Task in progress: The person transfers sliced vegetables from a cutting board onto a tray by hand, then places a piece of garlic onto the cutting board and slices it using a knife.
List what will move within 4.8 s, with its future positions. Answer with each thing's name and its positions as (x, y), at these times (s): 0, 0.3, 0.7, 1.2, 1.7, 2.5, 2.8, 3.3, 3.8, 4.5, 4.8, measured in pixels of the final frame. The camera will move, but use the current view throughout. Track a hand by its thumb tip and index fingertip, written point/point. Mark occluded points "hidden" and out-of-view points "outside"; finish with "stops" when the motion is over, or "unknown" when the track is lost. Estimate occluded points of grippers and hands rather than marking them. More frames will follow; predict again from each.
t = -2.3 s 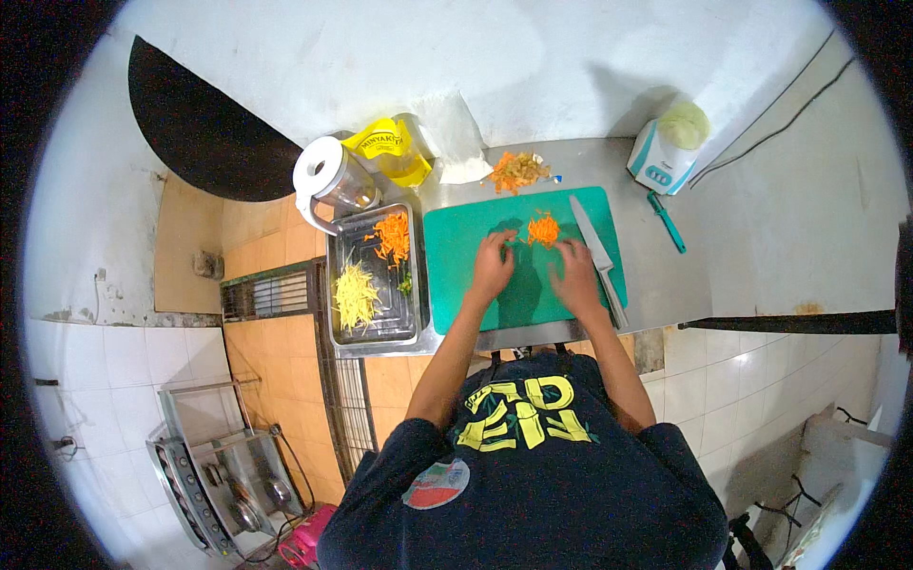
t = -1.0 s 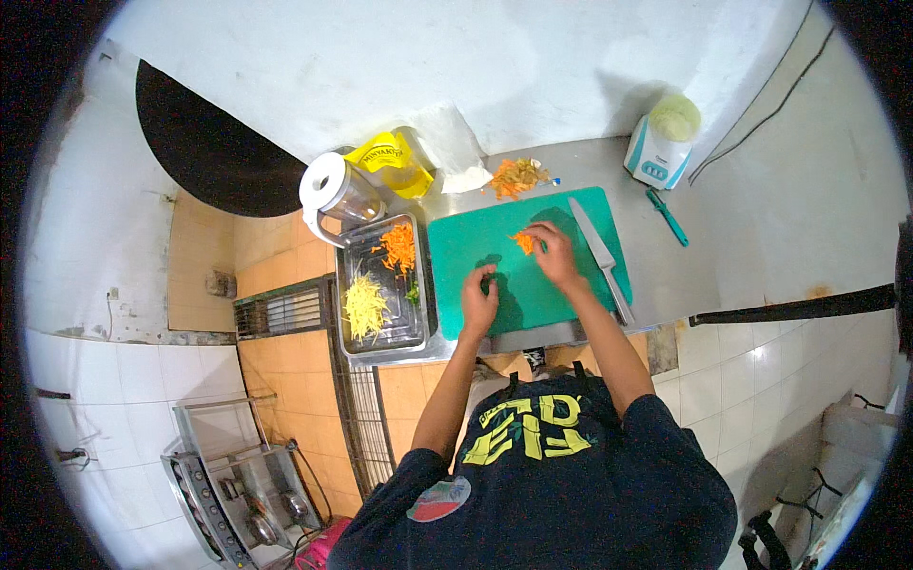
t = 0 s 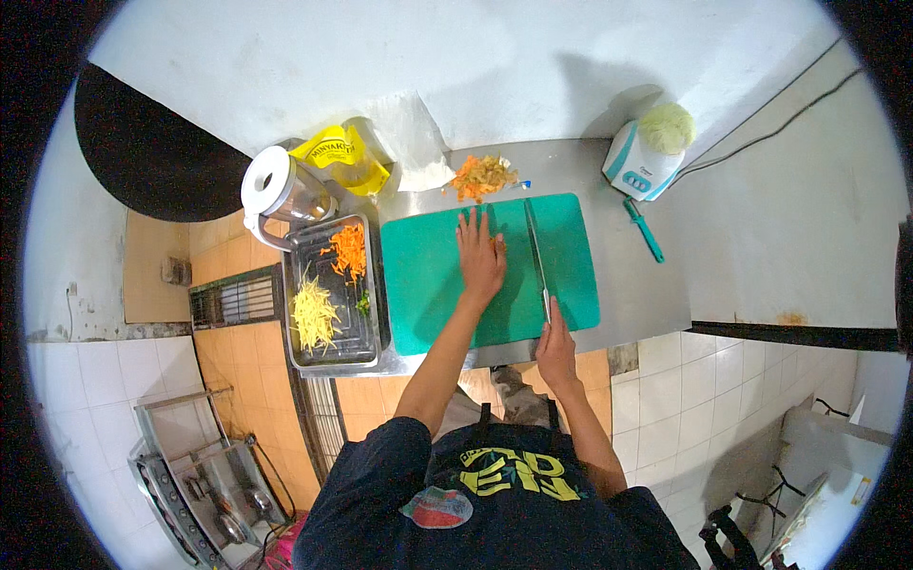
large steel chef's knife: (539, 264) (516, 297) (520, 305) (521, 321) (406, 299) (422, 313) (436, 309) (560, 294) (543, 289) (508, 327) (513, 334)
left hand: (499, 236)/(483, 214) (509, 234)/(491, 210) (509, 253)/(498, 217) (507, 265)/(493, 228) (383, 243)/(370, 217) (351, 230)/(354, 219) (328, 250)/(334, 244) (444, 259)/(445, 244) (505, 258)/(472, 225) (519, 254)/(487, 227) (519, 261)/(487, 229)
right hand: (545, 325)/(555, 297) (523, 342)/(529, 314) (523, 339)/(523, 315) (525, 361)/(526, 336) (411, 344)/(410, 315) (416, 382)/(426, 356) (427, 381)/(443, 350) (537, 352)/(559, 328) (540, 344)/(553, 317) (503, 347)/(513, 318) (498, 360)/(508, 333)

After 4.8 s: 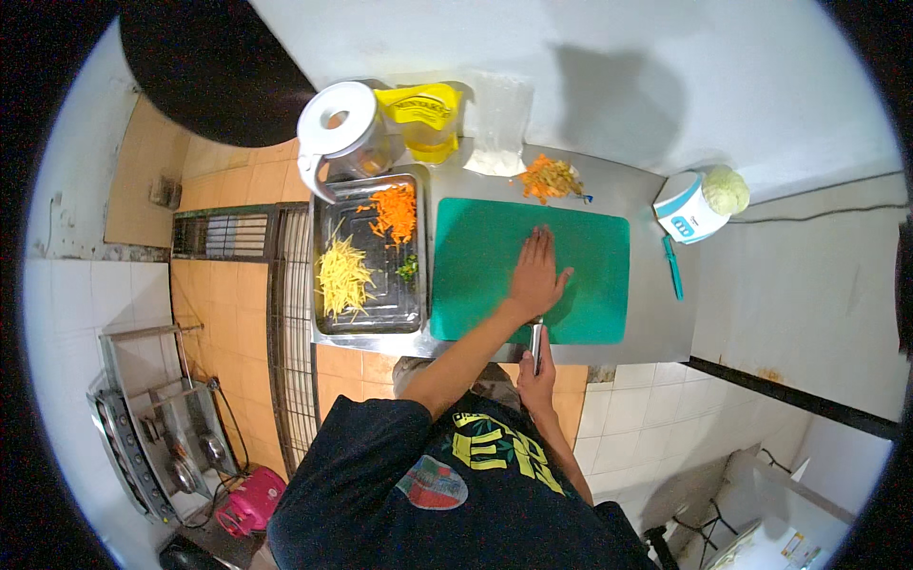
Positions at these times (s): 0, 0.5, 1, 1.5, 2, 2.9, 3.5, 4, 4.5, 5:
large steel chef's knife: (536, 335) (448, 303) (425, 306) (401, 270) (427, 263) (538, 297) (525, 298) (440, 294) (426, 288) (393, 273)
left hand: (567, 270)/(544, 233) (468, 228)/(438, 197) (436, 196)/(416, 173) (359, 183)/(395, 175) (382, 194)/(394, 185) (541, 289)/(521, 241) unknown
right hand: (525, 359)/(536, 334) (447, 338)/(459, 309) (439, 372)/(450, 335) (422, 337)/(429, 303) (441, 327)/(451, 293) (532, 355)/(549, 330) (513, 353)/(528, 327) (446, 345)/(459, 312) (433, 360)/(446, 327) (415, 339)/(421, 304)

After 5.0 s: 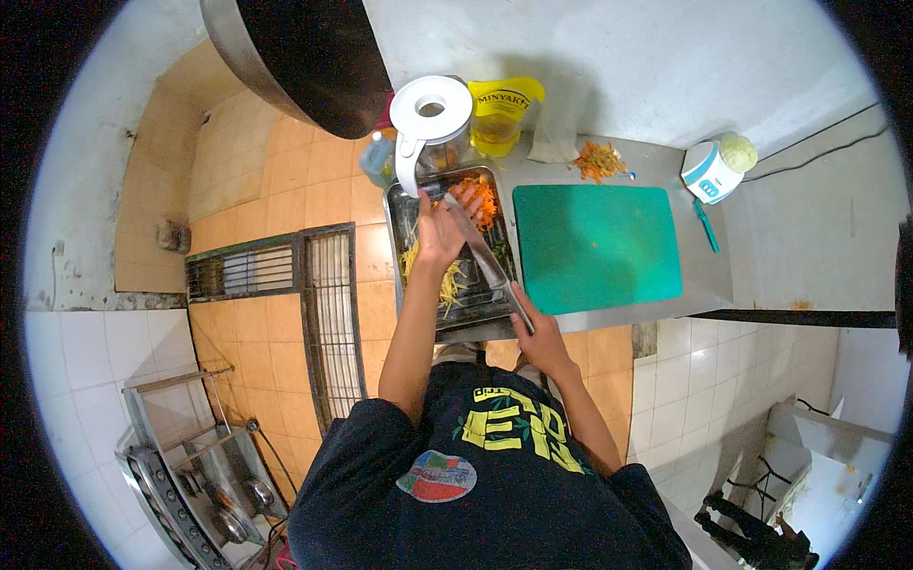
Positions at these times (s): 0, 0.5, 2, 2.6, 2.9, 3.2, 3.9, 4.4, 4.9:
large steel chef's knife: (485, 258) (486, 259) (538, 264) (527, 270) (524, 279) (569, 277) (575, 250) stops
left hand: (417, 191)/(461, 185) (402, 197)/(441, 193) (537, 227)/(501, 198) (480, 205)/(467, 196) (475, 215)/(457, 186) (452, 230)/(450, 218) (462, 261)/(464, 252) (496, 263)/(502, 255) (484, 268)/(490, 261)
right hand: (516, 318)/(517, 284) (520, 318)/(521, 287) (554, 321)/(559, 292) (540, 333)/(549, 304) (538, 344)/(546, 314) (570, 333)/(581, 309) (579, 293)/(592, 285) (573, 290)/(588, 280) (573, 289)/(587, 277)

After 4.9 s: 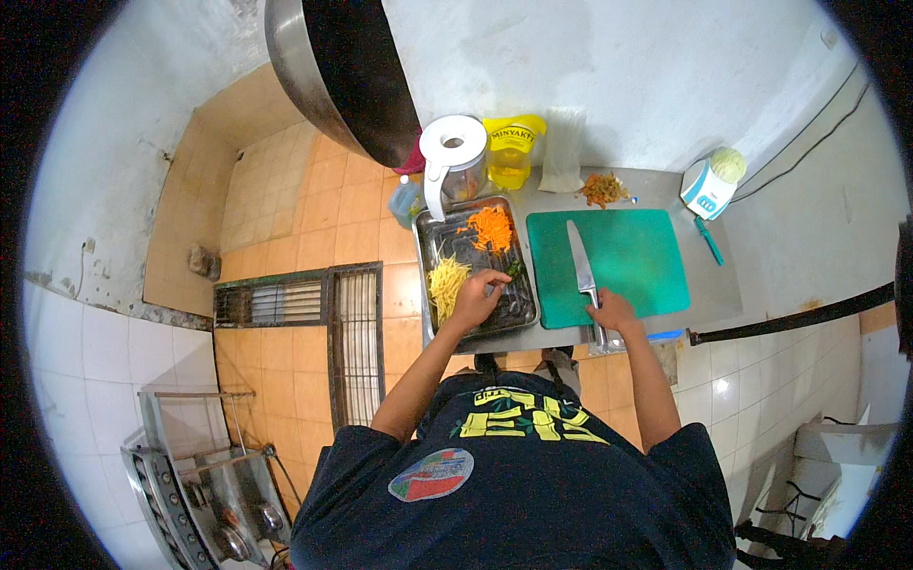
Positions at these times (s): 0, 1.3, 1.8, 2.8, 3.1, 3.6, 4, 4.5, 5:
large steel chef's knife: (583, 272) (584, 280) (585, 281) (662, 256) (564, 316) (672, 293) (535, 307) (612, 260) (593, 268)
left hand: (502, 285)/(507, 279) (566, 327)/(569, 321) (598, 333)/(591, 316) (565, 277)/(586, 261) (514, 273)/(552, 248) (502, 256)/(542, 240) (495, 264)/(543, 248) (516, 278)/(538, 267) (550, 280)/(551, 271)
right hand: (586, 309)/(599, 298) (585, 314)/(598, 311) (590, 312)/(592, 309) (641, 322)/(634, 327) (602, 337)/(597, 328) (632, 294)/(626, 294) (566, 329)/(570, 326) (614, 300)/(610, 304) (611, 301)/(610, 306)

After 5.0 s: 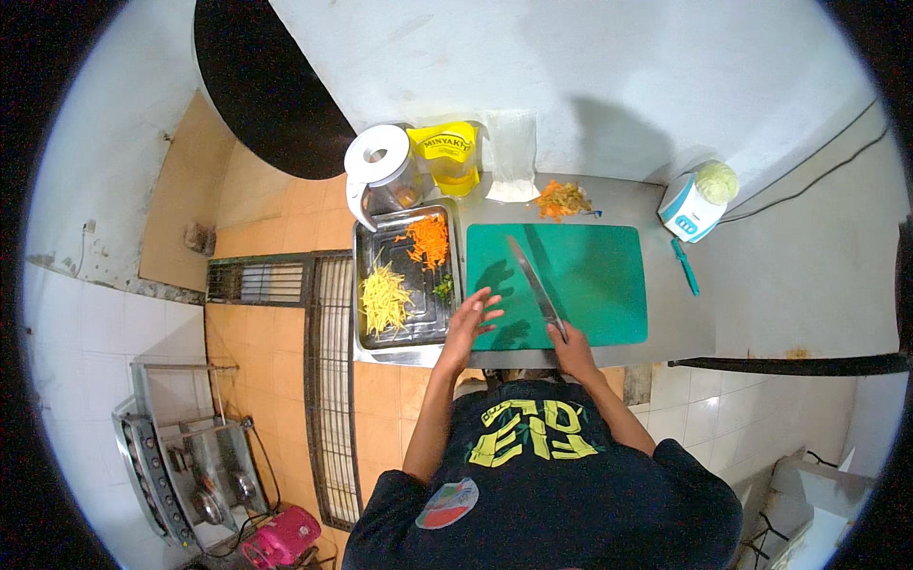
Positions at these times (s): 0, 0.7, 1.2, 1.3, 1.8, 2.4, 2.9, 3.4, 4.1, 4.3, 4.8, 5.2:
large steel chef's knife: (538, 288) (589, 280) stops
left hand: (475, 301)/(485, 289) (540, 286)/(530, 268) (522, 243)/(505, 223) (518, 214)/(490, 193) (524, 156)/(504, 158) (498, 151)/(475, 151) (534, 235)/(511, 212) (549, 219)/(526, 198) (568, 209)/(554, 190) (558, 214)/(541, 195) (562, 213)/(544, 194) (552, 215)/(531, 198)
right hand: (551, 326)/(554, 330) (597, 317)/(599, 328) stops

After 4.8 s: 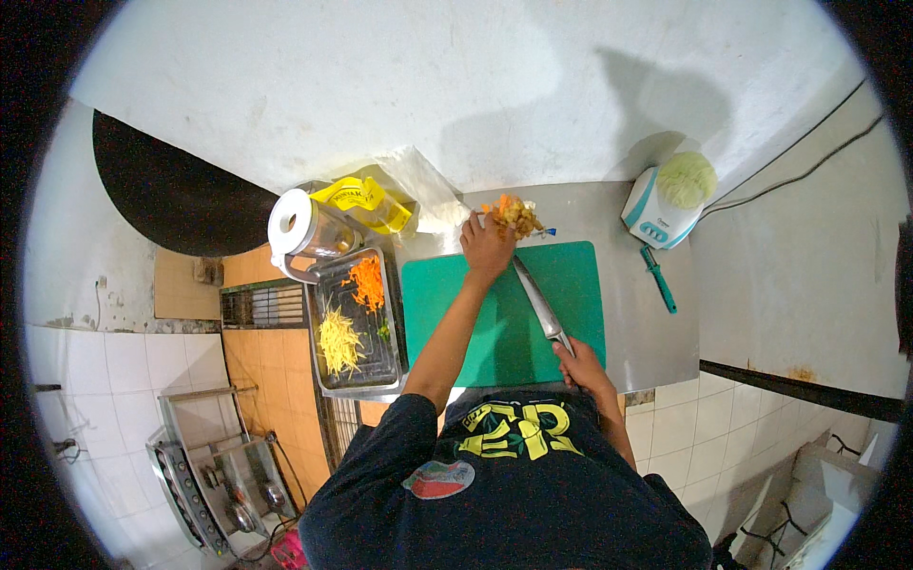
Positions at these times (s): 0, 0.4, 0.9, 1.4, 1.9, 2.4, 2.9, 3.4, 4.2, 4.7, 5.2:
large steel chef's knife: (542, 306) (541, 305) (541, 306) (542, 304) (541, 304) (541, 305) (543, 304) (547, 300) (546, 304) (539, 317) (533, 328)
small garlic clove: hidden hidden hidden hidden hidden hidden hidden hidden (470, 239) (494, 302) (492, 293)
left hand: (512, 230)/(490, 211) (501, 233)/(477, 216) (497, 232)/(470, 214) (503, 241)/(478, 223) (478, 236)/(466, 221) (471, 230)/(468, 228) (471, 229)/(468, 227) (467, 232)/(463, 229) (479, 243)/(471, 239) (495, 306)/(493, 299) (500, 299)/(486, 293)
right hand: (554, 346)/(556, 349) (554, 345)/(557, 353) (554, 345)/(556, 352) (556, 345)/(557, 352) (555, 345)/(556, 352) (555, 344)/(559, 352) (555, 344)/(558, 351) (558, 343)/(560, 352) (558, 345)/(559, 351) (561, 349)/(559, 356) (558, 354)/(566, 372)

